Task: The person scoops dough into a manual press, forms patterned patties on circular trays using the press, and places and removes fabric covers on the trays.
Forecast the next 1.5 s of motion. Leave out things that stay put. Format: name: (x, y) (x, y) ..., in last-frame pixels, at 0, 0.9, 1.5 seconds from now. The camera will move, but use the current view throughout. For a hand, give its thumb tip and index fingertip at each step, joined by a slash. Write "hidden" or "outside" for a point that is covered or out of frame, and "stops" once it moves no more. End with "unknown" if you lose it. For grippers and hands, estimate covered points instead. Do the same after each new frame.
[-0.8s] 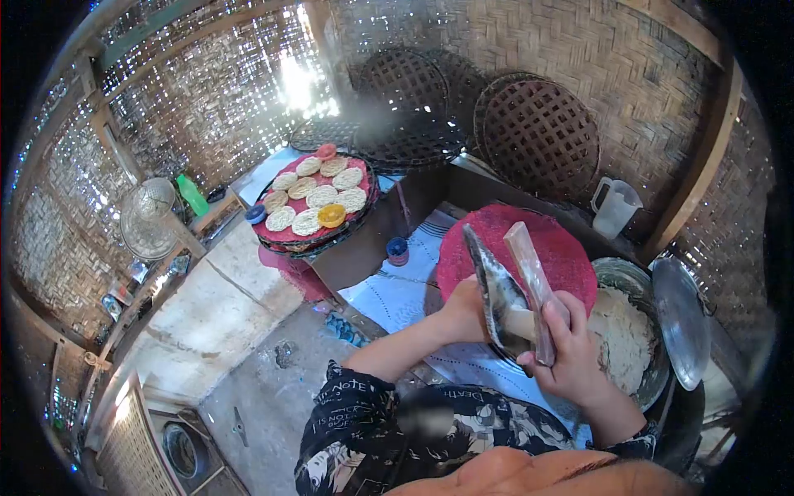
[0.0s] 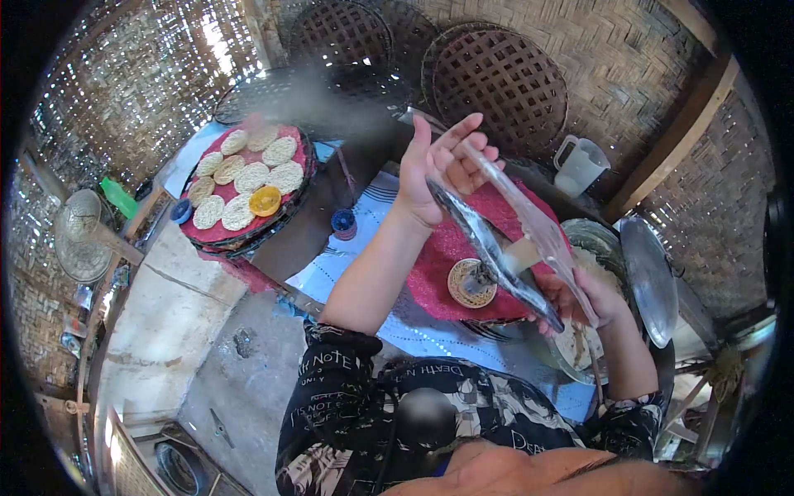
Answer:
wooden manual dough press: (515, 252) (497, 262) (401, 242)
left hand: (410, 121)/(475, 118) (409, 171)/(447, 164) (407, 250)/(405, 233)
right hand: (577, 270)/(530, 283) (540, 286)/(530, 305) (499, 265)/(497, 258)

